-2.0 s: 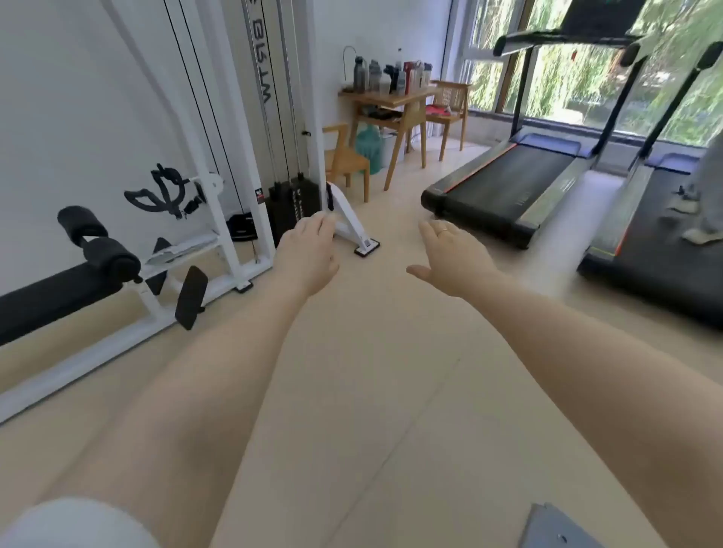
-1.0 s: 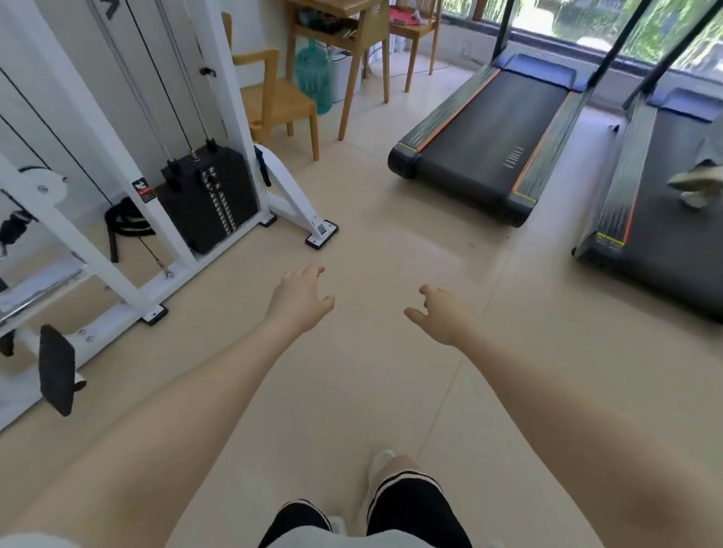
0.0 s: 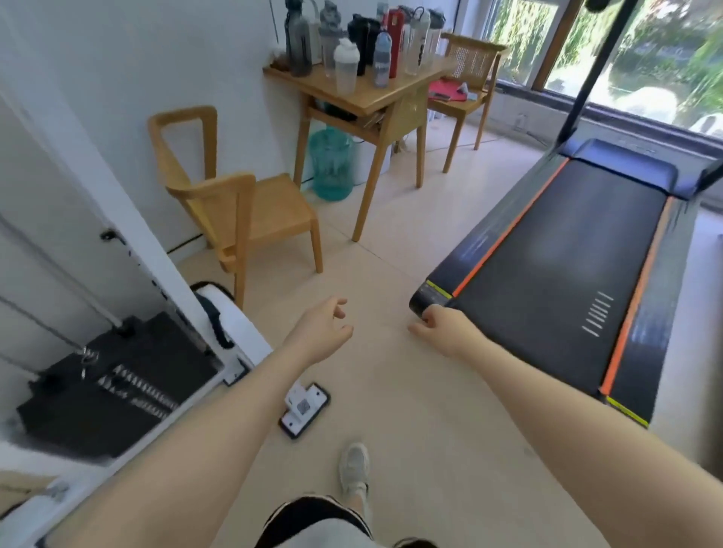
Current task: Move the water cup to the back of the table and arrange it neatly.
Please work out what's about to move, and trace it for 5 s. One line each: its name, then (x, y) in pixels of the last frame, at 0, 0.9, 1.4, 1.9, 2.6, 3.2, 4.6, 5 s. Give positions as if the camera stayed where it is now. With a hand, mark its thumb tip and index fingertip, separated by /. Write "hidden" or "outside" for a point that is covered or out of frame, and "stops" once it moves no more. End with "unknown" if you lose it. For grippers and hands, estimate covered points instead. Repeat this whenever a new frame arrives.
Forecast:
clear shaker cup with grey lid: hidden (404, 28) (404, 28) (404, 28) (404, 28) (407, 24) outside (323, 40)
clear shaker cup with grey lid: (433, 34) (433, 34) (433, 34) (433, 34) (433, 34) (432, 32) outside outside
left hand: (350, 322)/(345, 298) (379, 93)/(379, 84) (421, 43)/(424, 38) outside outside (418, 20)/(401, 6) outside (330, 37)/(311, 19)
right hand: (409, 321)/(424, 318) (407, 115)/(413, 120) (424, 79)/(431, 85) (462, 39)/(462, 41) (433, 10)/(424, 7) (445, 29)/(430, 18) outside outside

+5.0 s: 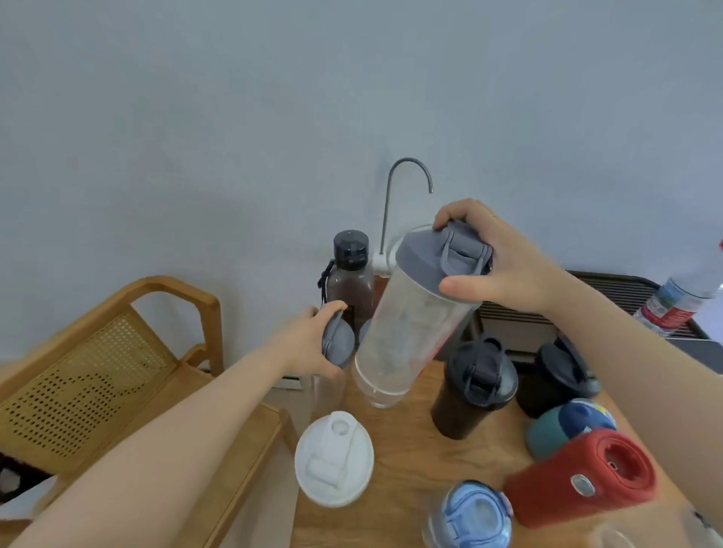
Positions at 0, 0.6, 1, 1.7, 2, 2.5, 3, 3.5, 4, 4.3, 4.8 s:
clear shaker cup with grey lid: (332, 362) (334, 353) (334, 353) (334, 353) (334, 353) (334, 353) (334, 353) (334, 353) (337, 341) (326, 334) (326, 334)
clear shaker cup with grey lid: (416, 307) (416, 402) (413, 423) (424, 410) (439, 424) stops
red thermos: (578, 480) (578, 480) (578, 480) (578, 480) (578, 480) (578, 480) (623, 460) (589, 200) (402, 249) (395, 275) (391, 294)
tall black shaker bottle: (472, 388) (472, 388) (472, 388) (469, 397) (485, 416) (507, 406) stops
left hand: (344, 371)/(346, 299) (364, 358)/(364, 299) (381, 379)/(384, 326) (443, 459)/(444, 361) (457, 454)/(460, 361) (483, 421)/(465, 364) (583, 437)/(564, 374) (402, 294)/(383, 252) (348, 361)/(354, 304) (358, 287)/(352, 245) (361, 266)/(358, 229)
right hand: (443, 284)/(434, 230) (407, 439)/(405, 363) (412, 467)/(409, 391) (468, 409)/(460, 348) (511, 439)/(473, 371) (600, 489)/(552, 410) (646, 461)/(615, 386) (610, 118)/(638, 78) (383, 219)/(393, 192) (377, 257)/(390, 233) (381, 287)/(387, 258)

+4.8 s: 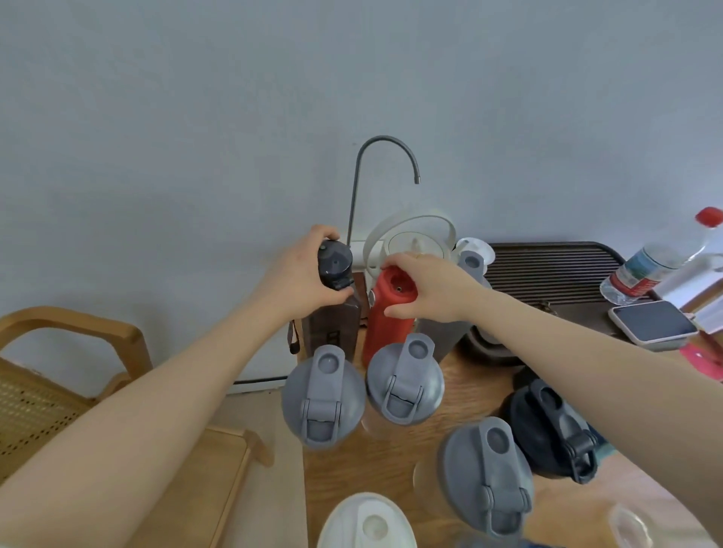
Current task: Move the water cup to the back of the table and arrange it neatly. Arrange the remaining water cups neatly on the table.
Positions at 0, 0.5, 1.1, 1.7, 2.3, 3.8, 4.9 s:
clear shaker cup with grey lid: (477, 480) (477, 480) (477, 480) (477, 480) (477, 480) (477, 480) (486, 430)
smoky grey shaker bottle: (454, 322) (454, 322) (454, 322) (439, 309) (444, 300) stops
dark translucent bottle with black cap: (334, 299) (335, 297) (335, 299) (327, 284) stops
red thermos: (390, 314) (382, 313) (382, 312) (389, 307) (386, 298) stops
left hand: (354, 289)/(342, 238) (355, 292)/(349, 241) (354, 293)/(343, 228) (396, 316)/(396, 267) (426, 313)/(420, 257) (458, 480)/(458, 371) (515, 471)/(513, 384)
right hand: (382, 311)/(380, 269) (388, 312)/(363, 266) (375, 309)/(370, 250) (433, 319)/(433, 247) (441, 287)/(451, 231) (532, 440)/(502, 361) (552, 445)/(524, 371)

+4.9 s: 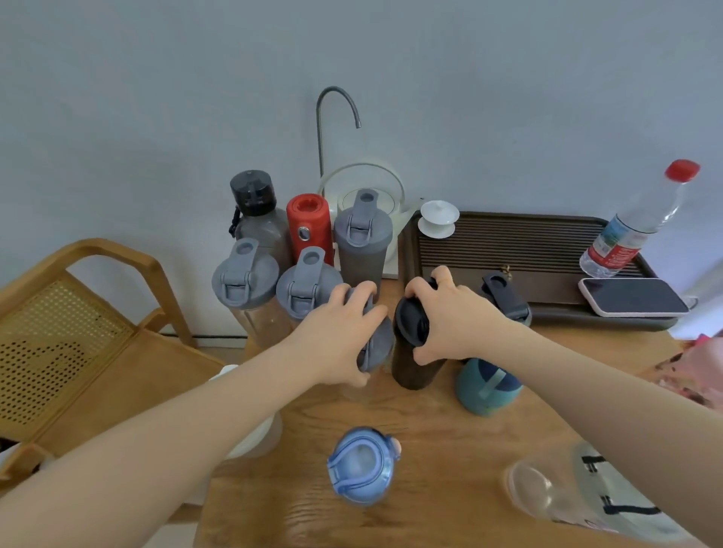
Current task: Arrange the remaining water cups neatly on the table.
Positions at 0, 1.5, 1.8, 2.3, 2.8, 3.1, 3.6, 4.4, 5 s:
clear shaker cup with grey lid: (368, 345) (380, 296) stops
tall black shaker bottle: (417, 342) (354, 379) (298, 380) (261, 366) (279, 372) (243, 374) (232, 367) (240, 362) (240, 362)
shaker cup with white lid: (251, 424) (244, 418) (229, 447) (185, 476) (202, 477) (222, 470) (280, 388) (293, 376) (427, 405)
left hand: (370, 371)/(388, 301) (249, 467)/(262, 356) (230, 494)/(256, 380) (212, 386)/(229, 321) (276, 405)/(309, 344) (226, 410)/(249, 348) (218, 395)/(249, 329) (232, 390)/(251, 332) (348, 508)/(377, 396)
right hand: (414, 358)/(410, 296) (351, 411)/(338, 338) (284, 406)/(288, 336) (181, 456)/(232, 402) (200, 516)/(216, 433) (214, 519)/(240, 432) (289, 418)/(292, 340) (277, 390)/(317, 329) (404, 439)/(444, 360)

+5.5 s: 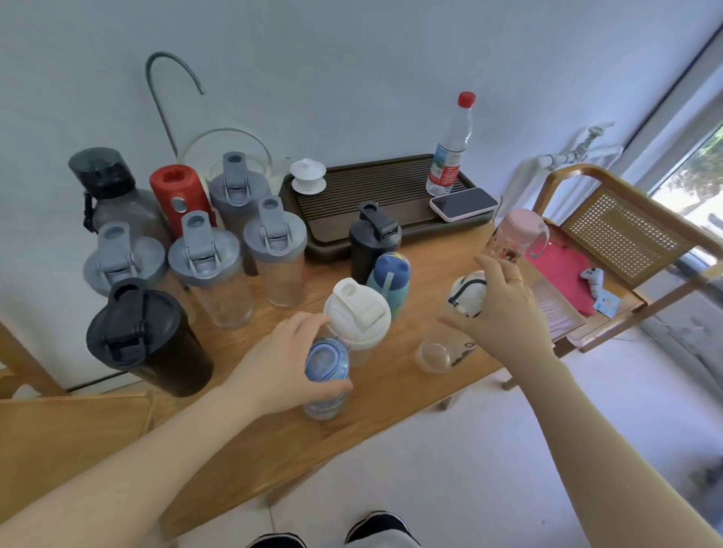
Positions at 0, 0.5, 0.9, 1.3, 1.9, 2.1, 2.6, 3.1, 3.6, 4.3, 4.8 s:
shaker cup with white lid: (357, 320) (357, 320) (357, 320) (357, 320) (349, 323) (327, 314) (304, 315) (289, 315) (304, 306) stops
clear bottle with white lid and navy loop: (458, 322) (505, 258) (416, 192) (270, 259) (258, 303) (256, 305) (233, 317) (227, 318) (224, 312) stops
pink patterned cup: (516, 238) (516, 238) (516, 238) (516, 238) (516, 238) (516, 238) (516, 238) (516, 238) (516, 238) (507, 240) (430, 238)
left hand: (354, 381)/(338, 314) (451, 305)/(444, 224) (415, 231)/(389, 112) (299, 282)/(269, 170) (273, 321)/(266, 240) (270, 324)/(282, 248) (244, 328)/(241, 256) (233, 326)/(236, 259) (280, 284)/(282, 249) (406, 249)/(395, 222) (411, 235)/(375, 201)
right hand: (436, 313)/(473, 255) (475, 256)/(508, 182) (388, 197)/(386, 64) (302, 251)/(281, 168) (363, 344)/(314, 285) (338, 334)/(303, 271) (295, 325)/(290, 263) (278, 321)/(282, 265) (320, 288)/(327, 259) (503, 232)/(518, 208) (434, 238)/(440, 211)

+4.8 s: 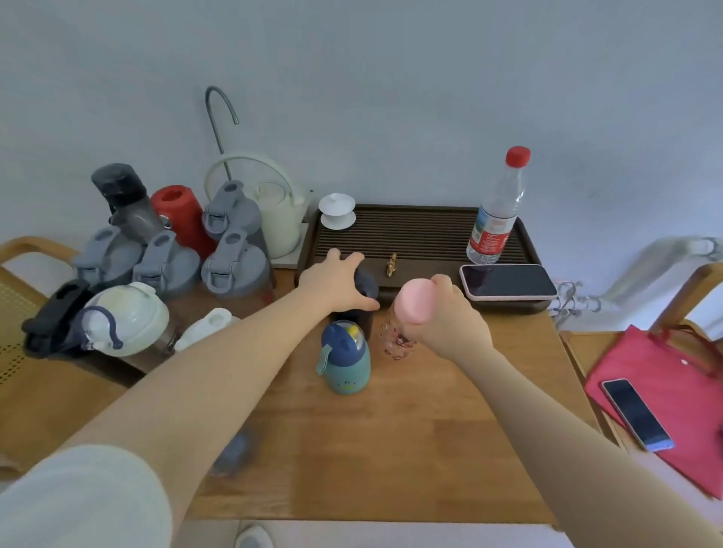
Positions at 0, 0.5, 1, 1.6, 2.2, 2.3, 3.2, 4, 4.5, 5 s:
short black shaker bottle: (357, 296) (311, 302) (301, 308) (290, 288) stops
shaker cup with white lid: (207, 330) (207, 330) (207, 330) (207, 330) (207, 330) (207, 330) (207, 330) (207, 330) (202, 363) (223, 359)
clear bottle with white lid and navy loop: (131, 325) (131, 325) (131, 325) (131, 325) (131, 325) (131, 325) (131, 325) (131, 325) (134, 341) (143, 337)
pink patterned cup: (410, 316) (371, 303) (344, 288) stops
small clear bottle with light blue lid: (229, 452) (229, 452) (229, 452) (210, 431) (296, 388) (300, 376) (287, 348) (255, 351) stops
teal kids bottle with dark blue lid: (345, 357) (345, 357) (345, 357) (334, 366) (341, 362) (343, 364) (333, 362) (232, 400) stops
left hand: (380, 307)/(361, 255) (327, 308)/(315, 258) (319, 300)/(311, 252) (221, 444)/(197, 371) (299, 397)/(287, 333) (303, 381)/(289, 320) (286, 350)/(280, 290) (104, 400)/(65, 335) (103, 357)/(105, 300) (107, 339)/(119, 295)
right hand: (400, 320)/(430, 288) (355, 306)/(380, 269) (327, 309)/(353, 259) (318, 342)/(314, 327) (329, 366)/(334, 321) (332, 367)/(337, 324) (324, 348)/(333, 316) (175, 425)/(209, 349) (164, 363)/(183, 317) (188, 357)/(188, 331)

